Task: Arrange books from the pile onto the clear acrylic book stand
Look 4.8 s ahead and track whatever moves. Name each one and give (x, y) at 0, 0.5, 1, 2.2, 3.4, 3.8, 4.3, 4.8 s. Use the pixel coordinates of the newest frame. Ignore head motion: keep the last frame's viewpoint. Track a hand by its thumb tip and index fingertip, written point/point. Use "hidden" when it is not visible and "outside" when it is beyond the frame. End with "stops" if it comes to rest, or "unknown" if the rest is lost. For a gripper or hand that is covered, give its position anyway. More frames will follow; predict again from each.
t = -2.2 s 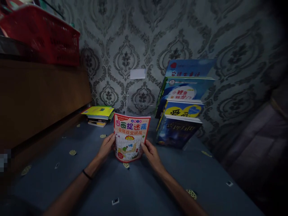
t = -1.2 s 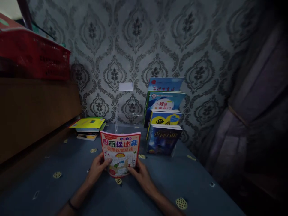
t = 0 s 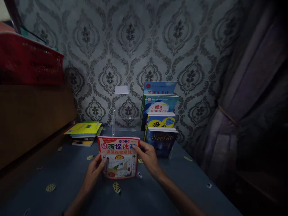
red-bordered picture puzzle book: (119, 158) (118, 165) (119, 164) (118, 157) (124, 87) (125, 90) (126, 91) (127, 98)
left hand: (108, 158)/(109, 156) (104, 155)/(108, 162) (109, 158)/(107, 162) (105, 156)/(101, 163) (113, 91)/(112, 95) (114, 93)/(114, 95) (116, 95)/(115, 96) (116, 99)/(115, 101)
right hand: (131, 146)/(128, 146) (131, 156)/(129, 161) (130, 169)/(128, 175) (132, 158)/(133, 164) (138, 91)/(135, 88) (140, 92)/(137, 89) (140, 94)/(137, 90) (138, 92)/(140, 85)

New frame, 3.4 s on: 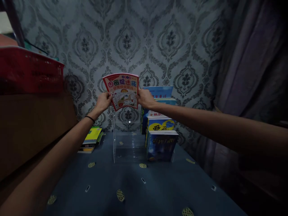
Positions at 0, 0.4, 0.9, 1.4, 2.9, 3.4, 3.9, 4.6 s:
red-bordered picture puzzle book: (123, 92) (124, 95) (125, 96) (126, 102) (127, 105) stops
yellow math workbook: (91, 134) (91, 134) (91, 134) (91, 134) (91, 134) (91, 134) (91, 134) (84, 134)
left hand: (113, 97)/(112, 100) (114, 98)/(113, 100) (115, 100)/(114, 101) (116, 104)/(115, 106) (118, 105)/(115, 110) (116, 103)/(115, 109) (116, 107)/(116, 110) (96, 142)/(93, 137)
right hand: (137, 96)/(134, 93) (138, 97)/(136, 94) (139, 99)/(136, 95) (137, 97)/(138, 90) (137, 102)/(131, 97) (134, 103)/(128, 99) (129, 110)/(125, 107) (132, 183)/(125, 182)

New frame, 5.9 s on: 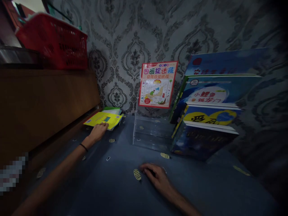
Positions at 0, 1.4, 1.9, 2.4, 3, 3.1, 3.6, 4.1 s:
yellow math workbook: (104, 121) (129, 183) (131, 183) (130, 184) (129, 183) (129, 183) (130, 184) (130, 179)
left hand: (104, 129)/(107, 128) (114, 163)/(117, 156) (115, 164)/(118, 157) (115, 162)/(120, 155) (113, 164)/(114, 155) (112, 165)/(113, 155) (110, 164)/(111, 150) (101, 159)/(107, 145)
right hand: (143, 168)/(138, 170) (126, 179)/(122, 168) (142, 172)/(140, 160) (144, 177)/(143, 164) (145, 176)/(143, 164) (145, 176)/(144, 165) (111, 168)/(107, 161) (101, 196)/(91, 189)

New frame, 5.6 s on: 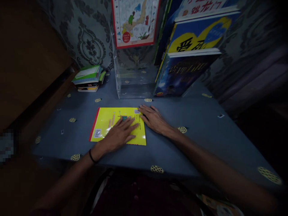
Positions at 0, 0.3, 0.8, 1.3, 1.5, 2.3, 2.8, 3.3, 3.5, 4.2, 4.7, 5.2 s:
yellow math workbook: (119, 125) (119, 125) (118, 125) (117, 122) (116, 120) (119, 119) (122, 106) (127, 130) stops
left hand: (135, 136)/(139, 126) (142, 148)/(147, 135) (117, 145)/(120, 128) (114, 137)/(115, 136) (114, 133)/(112, 136) (106, 130)/(116, 125) (109, 113)/(110, 112) (113, 122)/(112, 116) (110, 121)/(111, 114) (112, 113)/(113, 110) (113, 113)/(114, 109) (124, 112)/(127, 107)
right hand: (141, 115)/(136, 109) (141, 116)/(137, 109) (134, 151)/(124, 139) (142, 139)/(131, 131) (142, 129)/(133, 126) (140, 122)/(136, 118) (139, 113)/(135, 111) (136, 125)/(138, 120) (140, 122)/(141, 120) (114, 112)/(107, 103) (135, 112)/(130, 106) (146, 104)/(142, 96)

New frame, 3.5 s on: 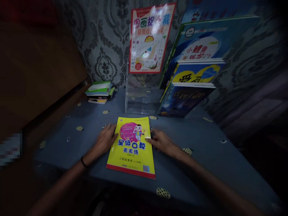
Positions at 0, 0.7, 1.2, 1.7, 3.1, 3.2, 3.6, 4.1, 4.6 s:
left hand: (116, 133)/(118, 126) (119, 126)/(119, 123) (119, 126)/(120, 122) (130, 126)/(133, 122) (136, 171)/(156, 178) (135, 171)/(156, 178) (131, 161)/(145, 162) (119, 123)/(123, 121) (119, 124)/(123, 121)
right hand: (145, 139)/(147, 137) (120, 126)/(115, 116) (140, 127)/(136, 121) (152, 121)/(148, 114) (149, 125)/(144, 120) (149, 125)/(144, 120) (147, 130)/(142, 125) (120, 135)/(115, 133) (107, 184)/(94, 180)

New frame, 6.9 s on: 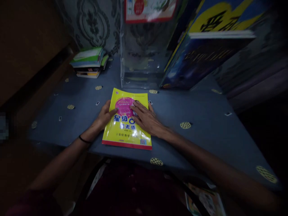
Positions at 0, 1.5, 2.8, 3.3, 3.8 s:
yellow math workbook: (128, 118) (121, 116) (128, 117) stops
left hand: (122, 109)/(116, 104) (144, 128)/(145, 121) (147, 126)/(148, 128) (146, 127)/(148, 128) (146, 130)/(150, 128)
right hand: (132, 116)/(128, 108) (150, 109)/(143, 106) (155, 122)/(149, 123) (156, 123)/(151, 126) (157, 135)/(151, 132)

